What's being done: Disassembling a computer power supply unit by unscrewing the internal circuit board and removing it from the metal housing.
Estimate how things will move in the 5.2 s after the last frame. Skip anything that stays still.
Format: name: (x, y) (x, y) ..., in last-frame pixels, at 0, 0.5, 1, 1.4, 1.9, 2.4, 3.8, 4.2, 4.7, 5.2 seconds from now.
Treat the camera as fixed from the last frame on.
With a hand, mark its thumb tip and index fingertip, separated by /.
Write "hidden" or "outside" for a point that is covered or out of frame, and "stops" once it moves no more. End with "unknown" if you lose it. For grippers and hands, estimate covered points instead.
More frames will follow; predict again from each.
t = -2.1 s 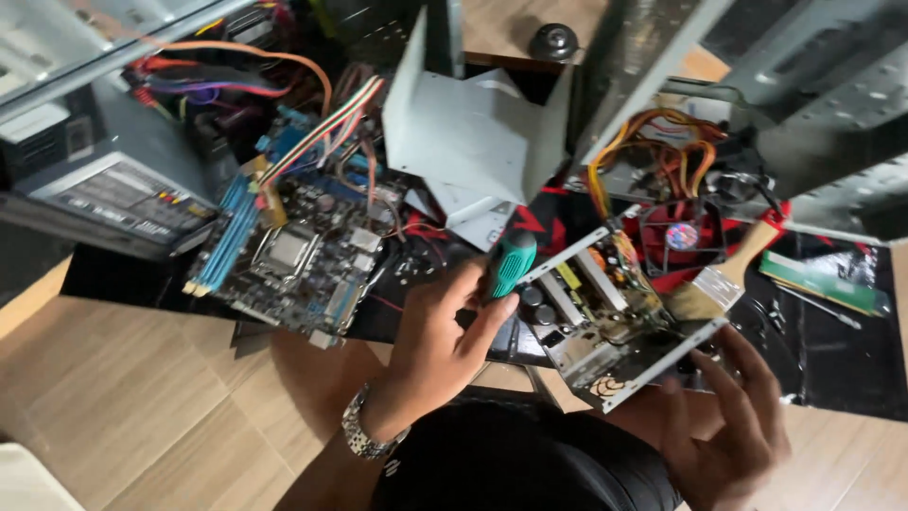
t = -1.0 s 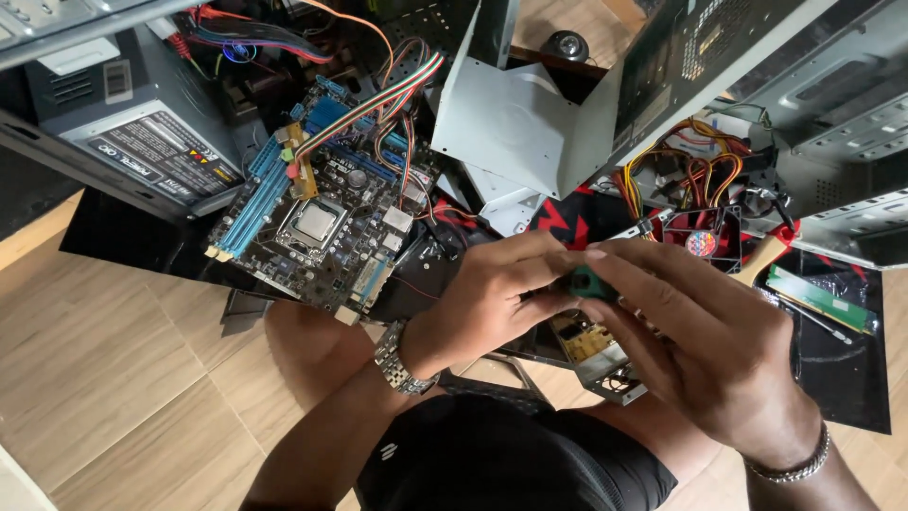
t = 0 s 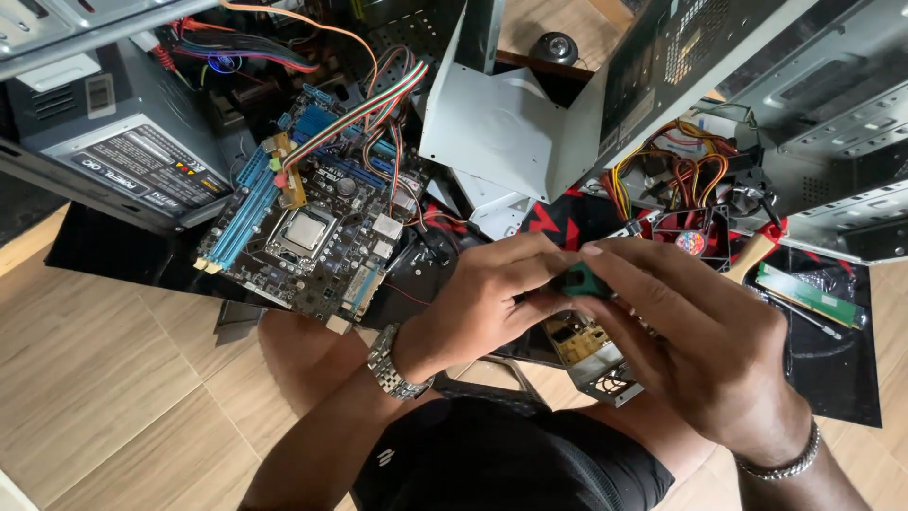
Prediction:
green-handled screwdriver: (577, 281) (573, 279) (572, 274) (575, 272) (580, 262) (580, 258) (583, 258) (586, 261) (595, 260) (591, 254)
left hand: (575, 297)/(583, 265) (576, 296)/(574, 273) (565, 297)/(594, 256) (595, 291)/(586, 266) (596, 290)/(575, 262) (588, 287)/(582, 265) (600, 278)/(585, 257) stops
right hand: (581, 308)/(591, 257) (578, 309)/(589, 255) (557, 289)/(585, 247) (587, 298)/(593, 245) (577, 288)/(595, 230) (591, 276)/(603, 228) (590, 291)/(600, 223) (592, 293)/(600, 224) (598, 282)/(611, 222) (586, 282)/(602, 220)

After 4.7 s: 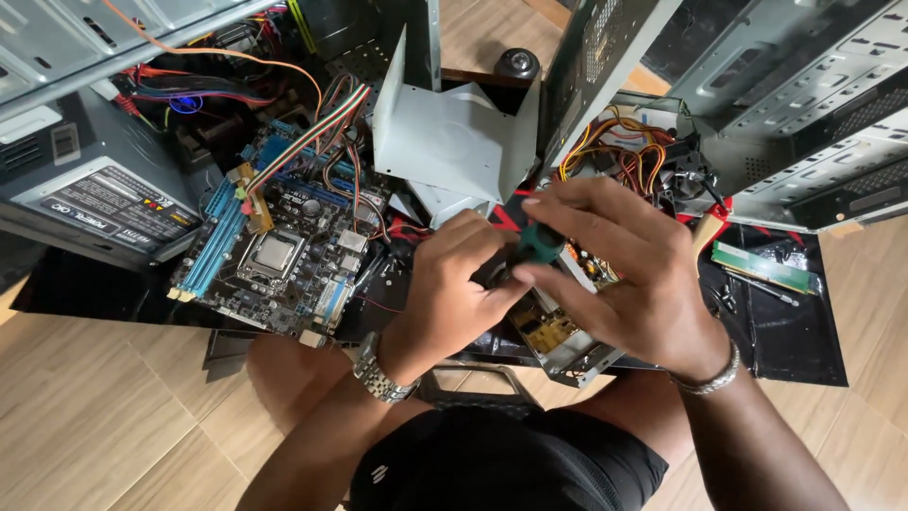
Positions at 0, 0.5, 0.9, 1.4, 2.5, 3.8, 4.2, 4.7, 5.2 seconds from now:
green-handled screwdriver: (531, 246) (526, 240) (524, 250) (517, 242) (607, 373) (807, 312) (794, 309) stops
power supply metal housing: (570, 341) (570, 341) (570, 341) (570, 341) (570, 341) (570, 341) (570, 341) (570, 341) (592, 309)
yellow power supply circuit board: (553, 312) (553, 312) (553, 312) (553, 312) (553, 312) (553, 312) (553, 312) (553, 312) (584, 291)
left hand: (539, 261)/(524, 250) (538, 263)/(524, 249) (532, 272)/(521, 253) (530, 271)/(511, 260) (651, 377)/(671, 333) (609, 406)/(582, 318) (600, 401)/(589, 336) (512, 308)/(492, 257) (504, 285)/(509, 269)
right hand: (529, 264)/(532, 207) (519, 265)/(523, 207) (517, 271)/(517, 211) (560, 266)/(564, 205) (768, 326)/(767, 319) (798, 326)/(811, 300) (774, 321)/(831, 299) (775, 317)/(876, 300) (776, 321)/(874, 303)

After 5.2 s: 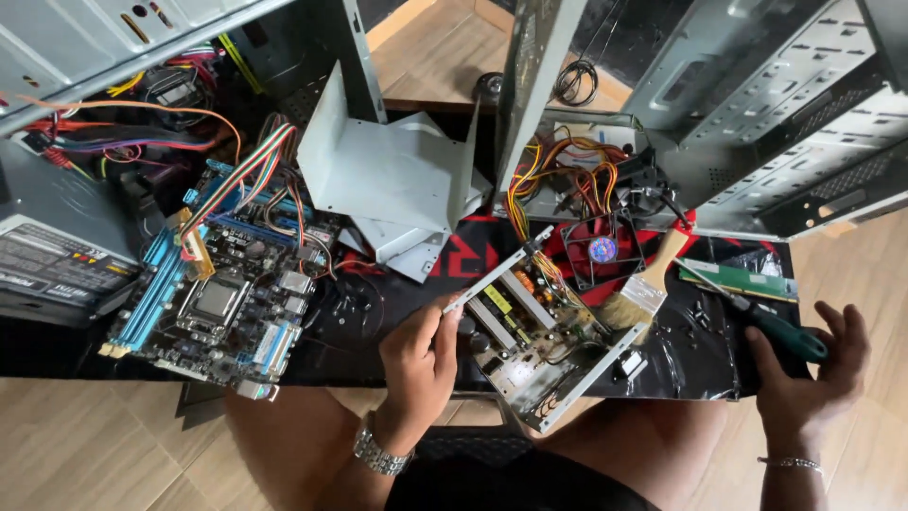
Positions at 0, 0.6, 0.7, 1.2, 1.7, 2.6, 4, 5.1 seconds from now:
power supply metal housing: (543, 334) (536, 345) (536, 349) (534, 362) (537, 359) (536, 344) (502, 326) (506, 361)
yellow power supply circuit board: (529, 317) (523, 331) (524, 333) (521, 346) (535, 343) (523, 325) (490, 322) (504, 349)
left hand: (453, 313)/(459, 295) (451, 323)/(455, 310) (449, 325)/(453, 311) (492, 415)/(445, 353) (516, 290)/(512, 263) (466, 303)/(464, 275) (451, 313)/(461, 297) (452, 311)/(457, 290)
right hand: (755, 332)/(851, 308) (715, 434)/(745, 394) (618, 466)/(668, 404) (612, 438)/(644, 387) (623, 363)/(627, 334) (554, 443)/(599, 386) (454, 367)/(497, 314) (515, 349)/(516, 329)

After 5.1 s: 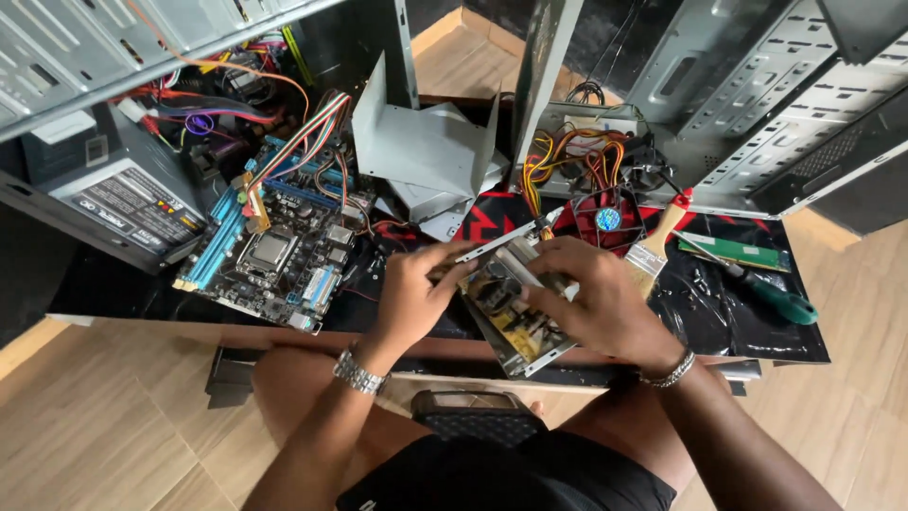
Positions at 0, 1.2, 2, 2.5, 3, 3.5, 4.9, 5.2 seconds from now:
power supply metal housing: (519, 309) (583, 364) (533, 334) (504, 307) (517, 303) (523, 314) (549, 314) (529, 310)
yellow power supply circuit board: (518, 295) (579, 288) (544, 274) (544, 278) (490, 285) (449, 278) (519, 243) (498, 233)
left hand: (473, 265)/(477, 247) (572, 340)/(607, 237) (529, 284)/(551, 250) (524, 301)/(501, 244) (504, 295)/(475, 262) (407, 273)/(386, 281) (528, 243)/(538, 237) (503, 261)/(509, 244)
right hand: (528, 293)/(529, 277) (589, 268)/(568, 268) (539, 385)/(593, 322) (515, 372)/(553, 333) (492, 374)/(513, 345) (455, 409)/(467, 375) (476, 377)/(489, 351) (468, 365)/(486, 365)

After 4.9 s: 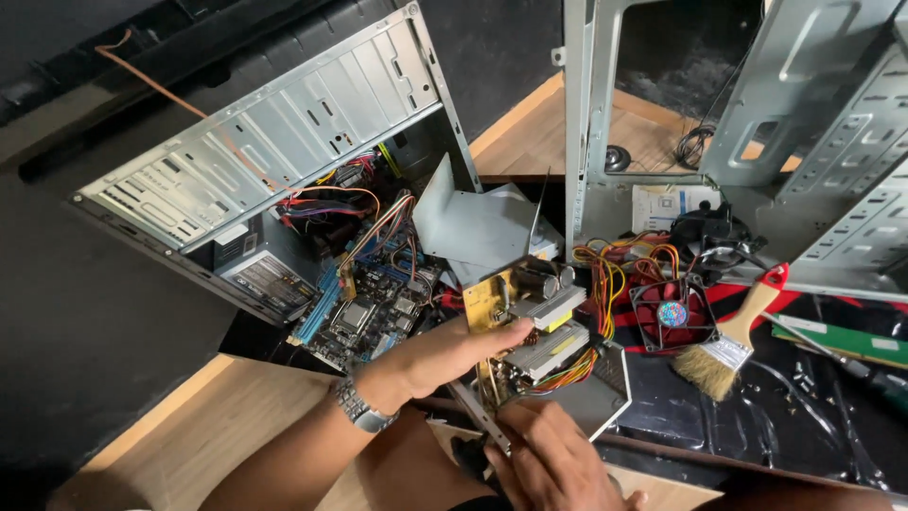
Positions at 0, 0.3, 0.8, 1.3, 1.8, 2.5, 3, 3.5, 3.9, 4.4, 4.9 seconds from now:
power supply metal housing: (560, 397) (529, 396) (504, 375) (479, 382) (470, 394) stops
yellow power supply circuit board: (528, 326) (507, 317) (465, 287) (445, 282) (426, 278) (441, 282) (467, 286) (481, 277) (466, 281) (453, 283) (435, 285)
wooden paintbrush with red tip: (733, 335) (733, 335) (733, 335) (733, 335) (733, 335) (746, 288) (674, 333) (474, 369) (507, 353) (457, 408) (458, 406)
left hand: (528, 330)/(558, 319) (507, 344)/(522, 326) (453, 290)/(469, 281) (421, 276)/(451, 268) (406, 281)/(416, 263) (410, 266)/(426, 262) (450, 305)/(449, 268) (426, 256)/(456, 244) (404, 257)/(438, 245) (387, 249)/(455, 235) (373, 257)/(439, 235)
right hand: (484, 450)/(502, 427) (470, 439)/(492, 440) (461, 438)/(463, 397) (428, 454)/(431, 409) (731, 394)/(753, 376) (708, 341)/(730, 304) (646, 346)/(678, 319) (465, 360)/(454, 325) (501, 337)/(497, 299) (458, 393)/(459, 366) (463, 381)/(451, 361)

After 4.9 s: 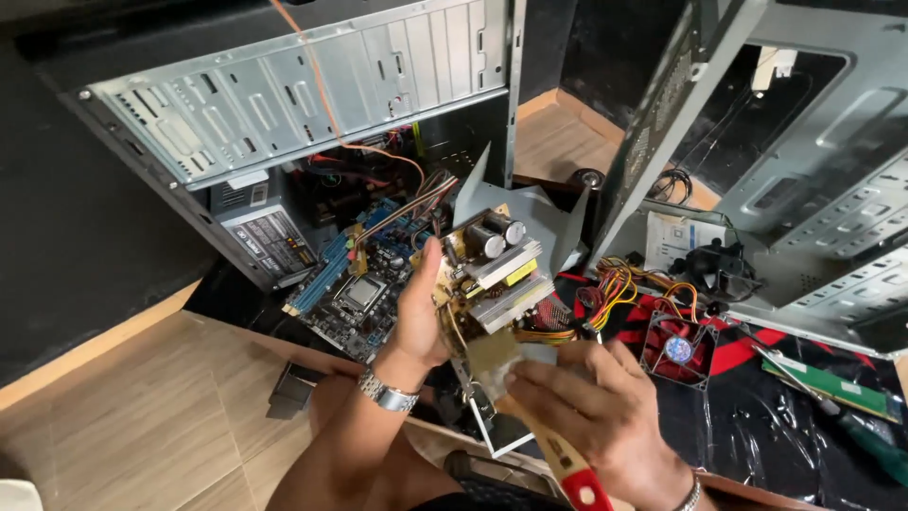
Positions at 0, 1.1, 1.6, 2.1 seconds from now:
wooden paintbrush with red tip: (532, 412) (584, 387) (577, 393) (609, 390)
left hand: (434, 238)/(503, 228) (413, 254)/(477, 229) (410, 248)/(486, 221) (420, 265)/(483, 240)
right hand: (521, 384)/(516, 362) (552, 389)/(543, 347) (541, 379)/(539, 341) (591, 413)/(570, 346)

